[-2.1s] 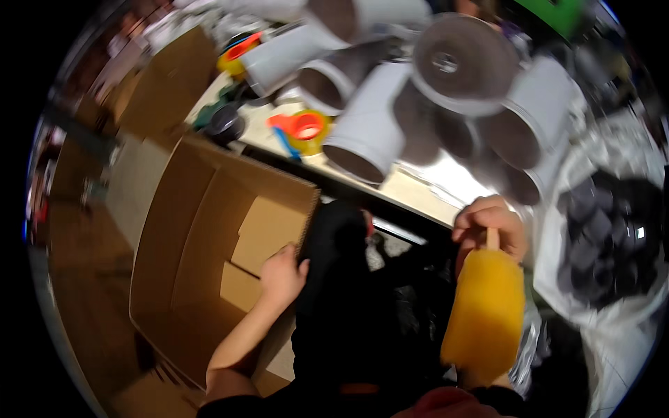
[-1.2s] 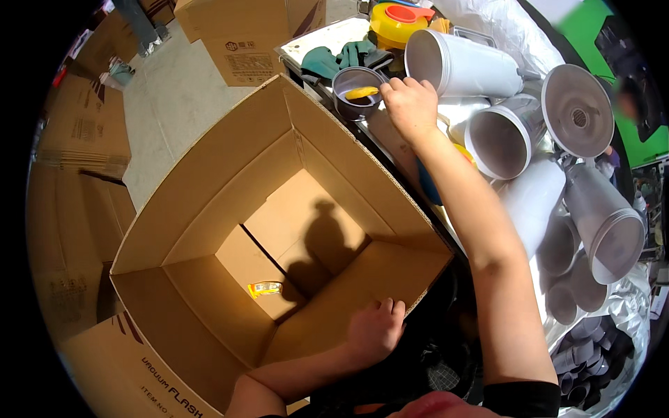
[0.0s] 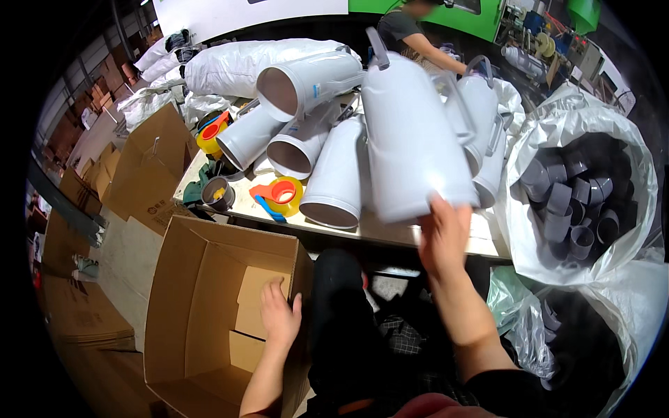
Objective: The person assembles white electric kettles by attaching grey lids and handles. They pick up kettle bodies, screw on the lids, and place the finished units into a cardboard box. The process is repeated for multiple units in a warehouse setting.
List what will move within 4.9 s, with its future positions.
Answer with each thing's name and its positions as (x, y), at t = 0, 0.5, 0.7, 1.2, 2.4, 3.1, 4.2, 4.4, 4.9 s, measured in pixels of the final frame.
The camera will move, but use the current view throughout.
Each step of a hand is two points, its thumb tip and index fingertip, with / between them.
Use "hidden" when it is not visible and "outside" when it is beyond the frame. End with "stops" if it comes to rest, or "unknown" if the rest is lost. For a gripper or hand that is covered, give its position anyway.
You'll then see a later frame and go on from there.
open cardboard box: (225, 319) (247, 295) stops
white kettle body: (415, 141) (466, 274) (406, 274) (324, 241) (409, 242) (383, 328) (383, 334) (378, 339) (409, 296)
grey cup-shaped lid: hidden hidden hidden (470, 256) hidden (534, 236) stops
left hand: (296, 295)/(281, 282) (508, 295)/(508, 237) (416, 254)/(410, 215) (271, 257)/(271, 247) (346, 263)/(346, 253) unknown
right hand: (435, 192)/(438, 166) (497, 256)/(498, 240) (561, 211)/(572, 200) (492, 255)/(505, 237) (528, 334)/(490, 340) (454, 294)/(451, 283) (469, 268)/(455, 262) (423, 296)/(430, 282) (502, 237)/(516, 219)

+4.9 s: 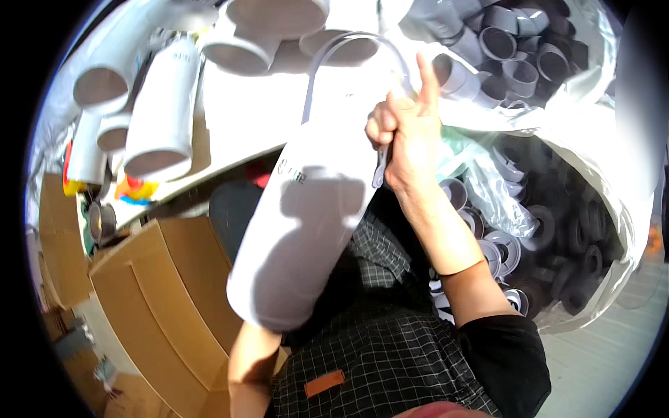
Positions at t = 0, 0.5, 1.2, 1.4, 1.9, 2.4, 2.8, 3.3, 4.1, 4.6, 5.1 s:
white kettle body: (308, 214) (268, 134) (269, 134) (267, 135) (277, 178) (250, 215) (355, 178) (334, 208) (363, 202) (317, 215) (373, 225)
grey cup-shaped lid: (455, 78) (455, 78) (457, 75) (459, 70) (382, 135) (366, 266) hidden hidden hidden hidden hidden
grey ring-shaped screw base: hidden hidden hidden hidden hidden (525, 166) (527, 161) (377, 97) (378, 107) (334, 154) (425, 177)
left hand: (289, 228)/(281, 200) (196, 238)/(192, 213) (200, 224)/(202, 203) (198, 225)/(199, 203) (172, 237)/(172, 211) (93, 200)/(118, 174) (280, 87)/(270, 87) (218, 145)/(238, 83) (335, 100)/(330, 99) (280, 256)/(270, 249) (282, 238)/(290, 226)
right hand: (396, 92)/(414, 59) (428, 122)/(419, 95) (465, 83)/(478, 71) (469, 79)/(493, 58) (421, 127)/(399, 108) (434, 217)/(437, 193) (507, 168)/(525, 166) (392, 107)/(386, 53) (344, 151)/(367, 111) (534, 213)/(532, 212) (514, 201)/(513, 205)

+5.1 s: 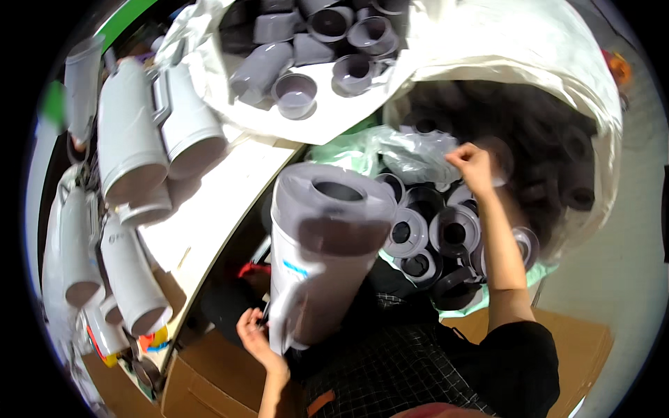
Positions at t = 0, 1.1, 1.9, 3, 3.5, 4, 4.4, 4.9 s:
white kettle body: (319, 272) (309, 265) (309, 264) outside (317, 403) hidden hidden hidden
white kettle body: hidden (98, 240) (98, 240) (98, 240) (98, 244) (267, 313) (236, 312) (208, 292)
grey cup-shaped lid: (295, 95) (295, 95) (295, 95) (295, 95) (295, 95) (295, 95) (294, 107) (257, 195)
grey ring-shaped screw base: (334, 204) (329, 197) (314, 192) hidden hidden hidden hidden hidden
clear plastic bag: (418, 155) (252, 182) (210, 227) outside (313, 404) hidden hidden hidden
left hand: (252, 326)/(256, 312) (237, 183)/(248, 178) (188, 243)/(201, 248) outside (333, 407)/(320, 406) (240, 379)/(171, 351) (200, 371)/(186, 369) (172, 375)/(169, 360)
right hand: (446, 154)/(448, 158) (268, 158)/(277, 155) (294, 164)/(289, 156) (253, 363)/(235, 355) (102, 224)/(85, 215) (189, 266)/(183, 260) (292, 123)/(300, 96) (265, 171)/(242, 187)

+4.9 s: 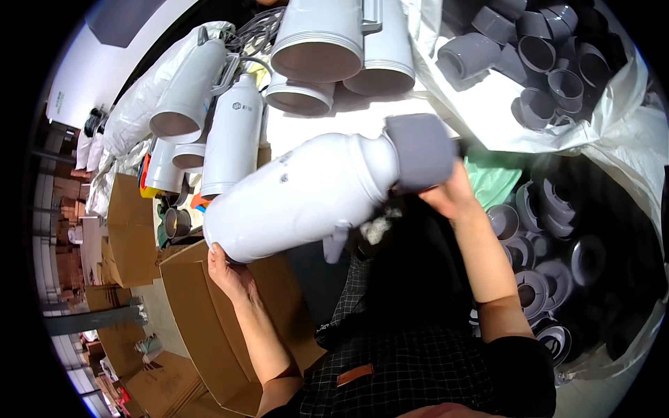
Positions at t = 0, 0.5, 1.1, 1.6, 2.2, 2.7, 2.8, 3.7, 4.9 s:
white kettle body: (301, 199) (293, 235) (372, 199) (348, 219) (345, 230) (419, 247) (408, 238) (404, 223) (280, 220)
grey cup-shaped lid: (420, 152) (400, 272) hidden hidden hidden hidden hidden hidden hidden
grey ring-shaped screw base: hidden (558, 202) (539, 177) (351, 144) (355, 155) (495, 209) (482, 205) (472, 197) (257, 111)
clear plastic bag: hidden hidden hidden hidden hidden hidden hidden (345, 112) (269, 210)
left hand: (211, 245)/(217, 231) (163, 246)/(189, 202) (329, 141)/(325, 95) (314, 179)/(311, 120) (366, 172)/(346, 147) (365, 185)/(366, 192) (370, 133)/(367, 136) (349, 111)/(358, 115) (356, 328)/(357, 316)
right hand: (443, 137)/(411, 135) (421, 240)/(415, 227) (541, 197)/(540, 171) (405, 165)/(410, 114) (369, 195)/(383, 140) (540, 178)/(523, 179) (531, 168)/(513, 167) (378, 139)/(379, 128) (333, 284)/(319, 272)

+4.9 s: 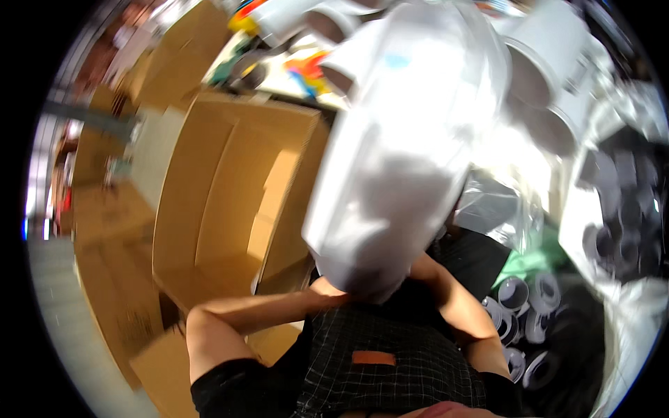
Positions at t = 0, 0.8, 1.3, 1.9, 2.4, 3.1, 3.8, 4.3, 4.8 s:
yellow popsicle: hidden (235, 80) (245, 72) (262, 85) (316, 128) (382, 184) (348, 259) (296, 137) (289, 96)
small grey cup: (249, 72) (249, 72) (248, 74) (267, 91) (328, 119) (341, 169) (334, 227) (302, 122) (284, 86)
open cardboard box: (238, 204) (252, 219) (250, 192) (246, 209) stops
white kettle body: (397, 157) (264, 287) (253, 276) stops
clear plastic bag: (402, 141) (265, 281) (254, 271) stops
left hand: (355, 294)/(362, 283) (263, 303)/(265, 296) (251, 87)/(243, 80) (257, 129)/(255, 120) (309, 157)/(309, 152) (313, 208)/(315, 200) (278, 252)/(295, 250) (287, 162)/(278, 155) (280, 114)/(271, 107)
right hand: (382, 247)/(375, 225) (316, 268)/(314, 265) (293, 264)/(297, 255) (297, 128)/(295, 139) (325, 182)/(327, 171) (447, 107)/(450, 128) (401, 133)/(403, 149) (355, 110)/(362, 115) (365, 98)/(368, 90)

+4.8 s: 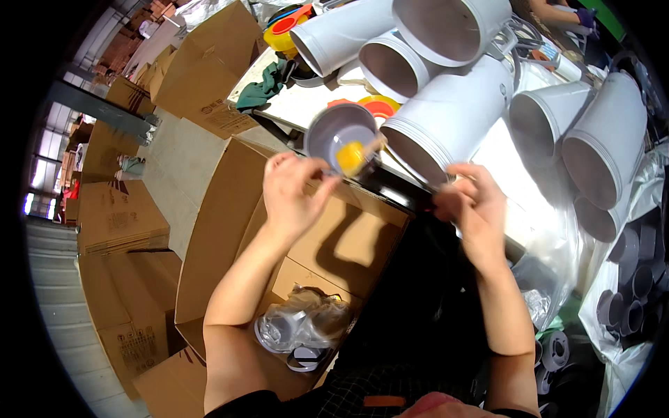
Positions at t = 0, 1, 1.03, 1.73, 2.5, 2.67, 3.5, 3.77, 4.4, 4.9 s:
yellow popsicle: (351, 157) (318, 93) stops
small grey cup: (343, 140) (317, 100) stops
white kettle body: (604, 141) (601, 356) (587, 362) (502, 251) (546, 306) (521, 330) (516, 305) (555, 322) (574, 357) (556, 355)
grey cup-shaped lid: hidden hidden hidden (591, 301) (550, 356) (545, 389) hidden hidden hidden hidden
grey ring-shaped screw base: hidden hidden hidden hidden (589, 374) (589, 374) (562, 351) (584, 342) (592, 304) (585, 302)
left hand: (336, 176)/(326, 167) (555, 324)/(599, 288) (568, 336)/(610, 292) (432, 228)/(437, 218) (475, 196)/(474, 189) (460, 221)/(459, 227) (561, 229)/(538, 248) (592, 294)/(592, 226) (585, 343)/(592, 244) (571, 322)/(593, 285)
right hand: (452, 186)/(453, 174) (621, 316)/(632, 301) (602, 319)/(612, 302) (604, 321)/(605, 307) (562, 381)/(571, 351) outside/(569, 405) (546, 360)/(563, 348) (577, 348)/(586, 350) (592, 357)/(608, 289) (561, 330)/(590, 317)

